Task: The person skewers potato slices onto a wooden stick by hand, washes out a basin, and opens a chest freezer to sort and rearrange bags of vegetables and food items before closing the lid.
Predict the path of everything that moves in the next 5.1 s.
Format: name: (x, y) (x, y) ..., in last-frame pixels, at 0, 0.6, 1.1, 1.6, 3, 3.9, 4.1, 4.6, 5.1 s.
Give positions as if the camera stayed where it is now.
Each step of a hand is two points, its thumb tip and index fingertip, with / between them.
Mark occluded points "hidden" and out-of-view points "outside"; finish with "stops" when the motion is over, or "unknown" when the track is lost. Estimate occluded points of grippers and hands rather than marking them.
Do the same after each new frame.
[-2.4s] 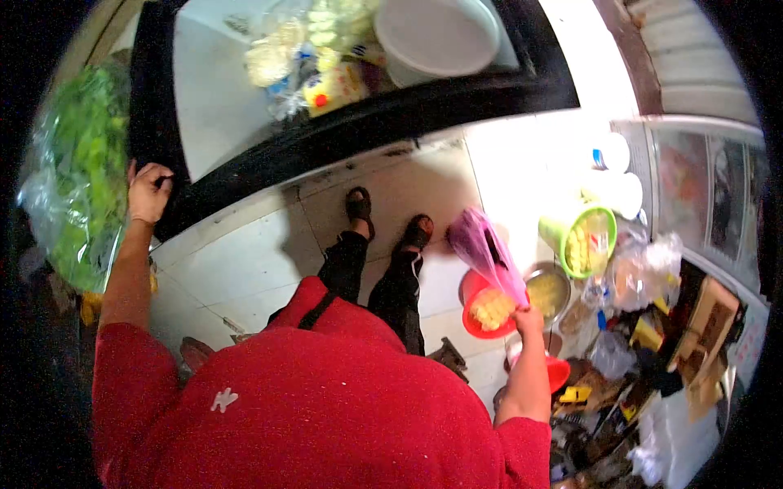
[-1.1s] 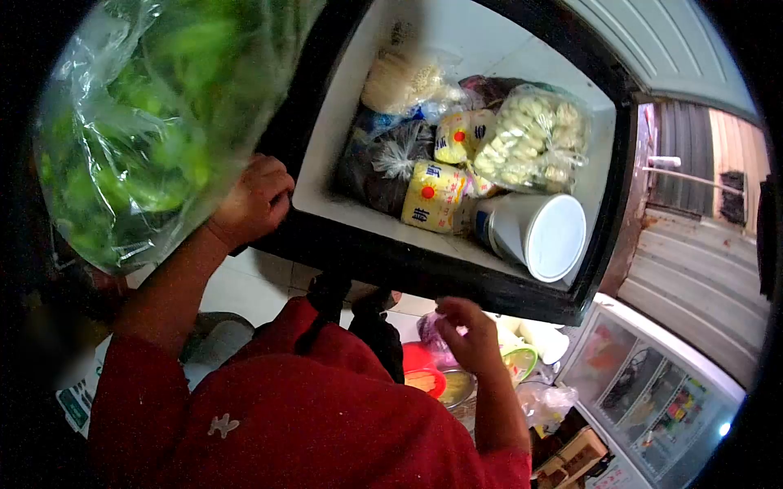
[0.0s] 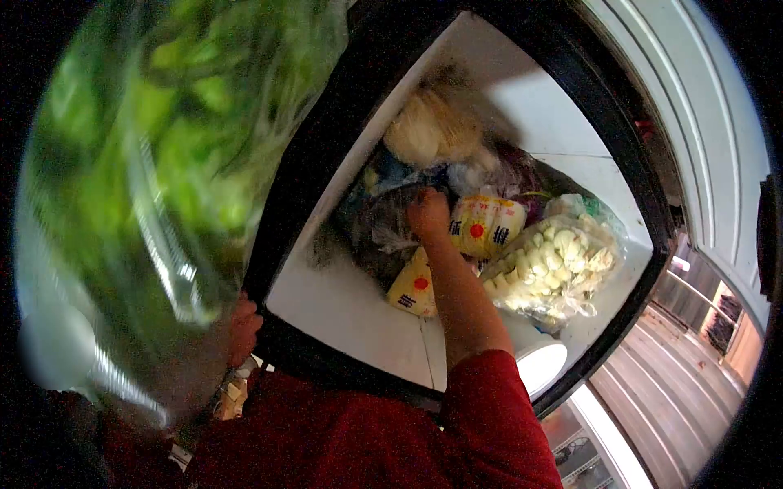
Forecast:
yellow food packet with red dot: (415, 286) (415, 286) (415, 286) (415, 286) (413, 259) (455, 145) stops
clear bag of dark purple vegetables: (389, 227) (389, 227) (389, 227) (389, 227) (389, 227) (402, 232) (401, 231) (376, 233) (440, 277)
left hand: (251, 326)/(256, 318) (244, 339)/(246, 331) (236, 343)/(240, 338) (224, 315)/(227, 318) (224, 330)/(235, 312) (244, 342)/(252, 317) (250, 340)/(258, 314) (254, 338)/(264, 310) (248, 344)/(255, 319)
right hand: (412, 206)/(423, 194) (428, 158)/(439, 158) (451, 118)/(462, 113) (398, 245)/(403, 219) (448, 279)/(456, 255) (399, 255)/(404, 237) (407, 252)/(408, 239) (386, 268)/(395, 257) (455, 333)/(450, 321)

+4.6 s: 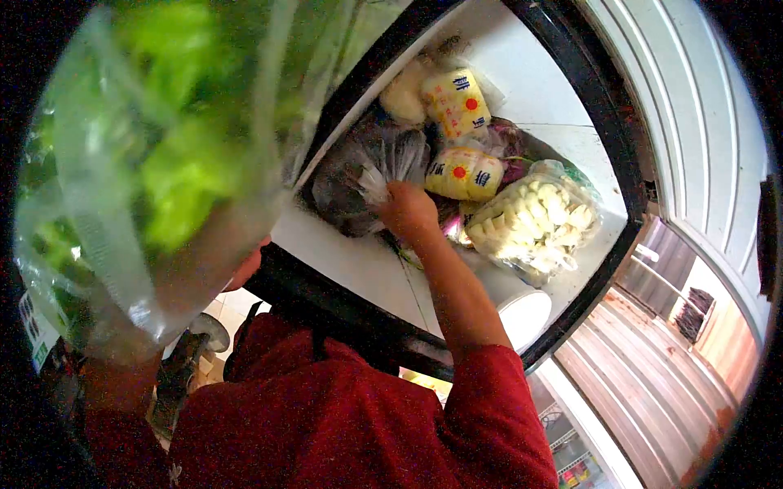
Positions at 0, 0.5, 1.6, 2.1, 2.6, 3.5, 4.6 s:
clear bag of dark purple vegetables: (369, 178) (429, 226) (418, 186) (487, 138) stops
left hand: (255, 260)/(269, 229) (249, 263)/(259, 237) (248, 253)/(253, 250) (237, 207)/(243, 225) (270, 259)/(275, 247) (258, 255)/(270, 243) (264, 264)/(276, 238)
right hand: (383, 207)/(391, 197) (446, 277)/(440, 266) (459, 190)/(466, 182) (518, 144)/(527, 147) (373, 181)/(380, 159) (399, 178)/(399, 179) (416, 187)/(419, 191)

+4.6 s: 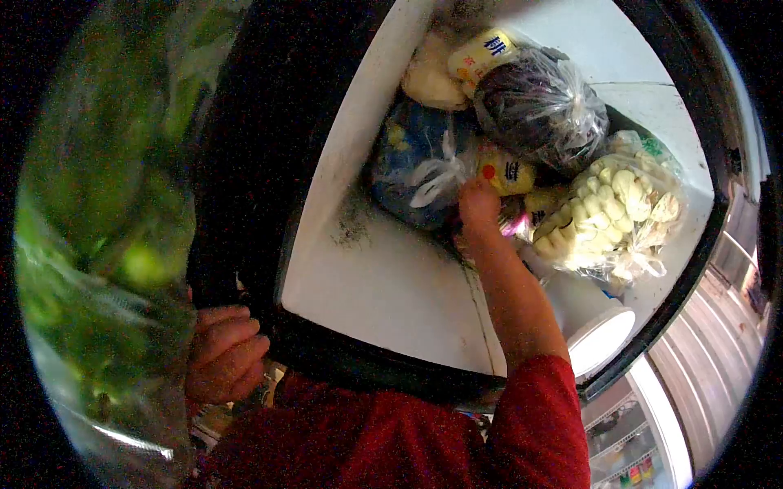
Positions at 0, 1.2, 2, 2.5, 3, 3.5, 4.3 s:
clear bag of blue-netted zucchini: (422, 164) (417, 164) (414, 166) (408, 164) stops
left hand: (263, 362)/(262, 343) (258, 352)/(264, 345) (251, 353)/(259, 350) (246, 360)/(255, 359) (250, 360)/(257, 359) (253, 373)/(260, 366) (256, 387)/(252, 372)
right hand: (466, 184)/(471, 187) (455, 213)/(462, 192) (415, 231)/(413, 216) (427, 191)/(431, 172) (430, 193)/(432, 186) (433, 190)/(443, 182) (420, 165)/(434, 158)

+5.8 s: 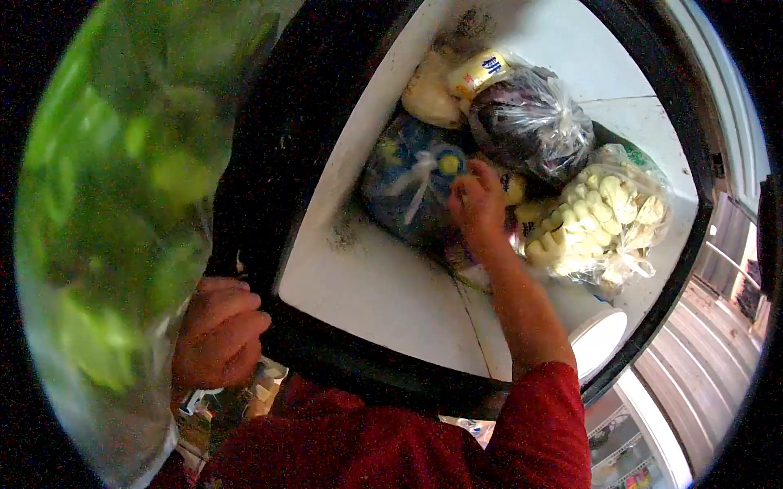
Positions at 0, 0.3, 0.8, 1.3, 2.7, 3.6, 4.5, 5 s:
zucchini in blue foam net: hidden hidden hidden hidden hidden hidden (451, 188) (465, 201)
left hand: (251, 329)/(262, 320) (251, 329)/(263, 318) (237, 352)/(252, 331) (259, 356)/(260, 336) (261, 359)/(257, 345) (262, 331)/(271, 313) (256, 324)/(265, 316) (261, 319)/(269, 314)
right hand: (449, 194)/(462, 171) (457, 182)/(461, 160) (438, 152)/(455, 138) (442, 195)/(445, 183) (427, 210)/(433, 196) (428, 204)/(442, 177) (440, 206)/(453, 180) (459, 197)/(470, 185)

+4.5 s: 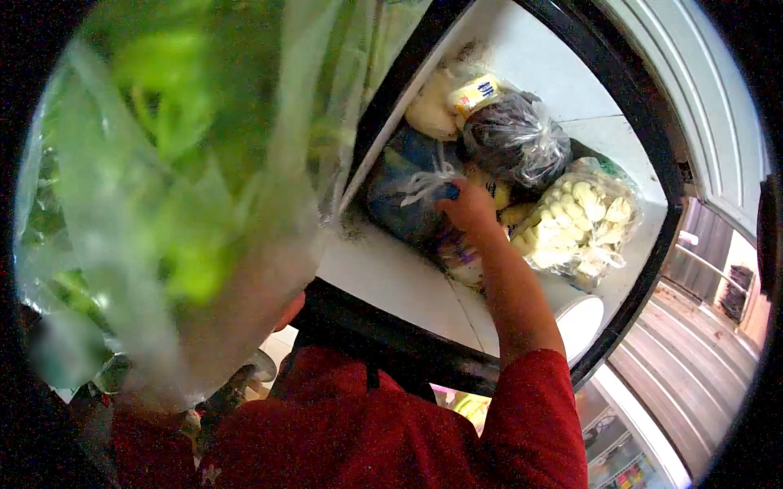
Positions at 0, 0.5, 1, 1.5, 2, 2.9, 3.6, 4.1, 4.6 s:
clear bag of blue-netted zucchini: (411, 183) (415, 186) (412, 188) (409, 186) (415, 185) (435, 160) stops
zucchini in blue foam net: (448, 191) (457, 204) (442, 211) hidden hidden (454, 188) stops
left hand: (293, 287)/(310, 275) (295, 285)/(310, 276) (300, 286)/(312, 274) (300, 288)/(317, 276) (290, 292)/(305, 280) (451, 201)/(450, 178) (438, 193)/(439, 184) (433, 190)/(435, 186) (425, 203)/(423, 199)
right hand: (440, 204)/(450, 184) (453, 200)/(462, 191) (458, 206)/(456, 200) (442, 217)/(448, 209) (451, 220)/(457, 219) (460, 215)/(461, 215) (466, 220)/(460, 227) (453, 245)/(454, 244) (463, 263)/(458, 250)

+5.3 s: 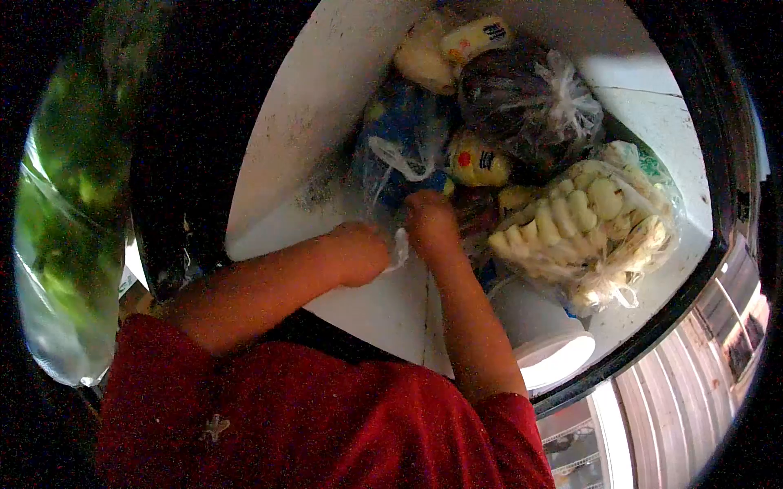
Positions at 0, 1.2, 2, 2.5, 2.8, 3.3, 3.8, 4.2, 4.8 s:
clear bag of blue-netted zucchini: (399, 149) (388, 142) (390, 122) (400, 114) (401, 115) (403, 120) (410, 126) (419, 135) (449, 128)
zucchini in blue foam net: (431, 185) (431, 185) (409, 172) (420, 173) (417, 177) (432, 184) (434, 185) (475, 239) (490, 229)
left hand: (370, 262)/(376, 256) (336, 317)/(342, 317) (351, 344)/(364, 337) (351, 338)/(370, 332) (352, 336)/(366, 328) (359, 307)/(369, 299) (371, 158)/(364, 156) (453, 50)/(455, 54) (528, 58)/(513, 31)
right hand: (411, 215)/(408, 198) (398, 161)/(403, 142) (345, 167)/(345, 143) (351, 182)/(349, 158) (350, 195)/(346, 170) (361, 208)/(355, 182) (430, 216)/(449, 172) (464, 292)/(505, 265) (462, 290)/(498, 261)

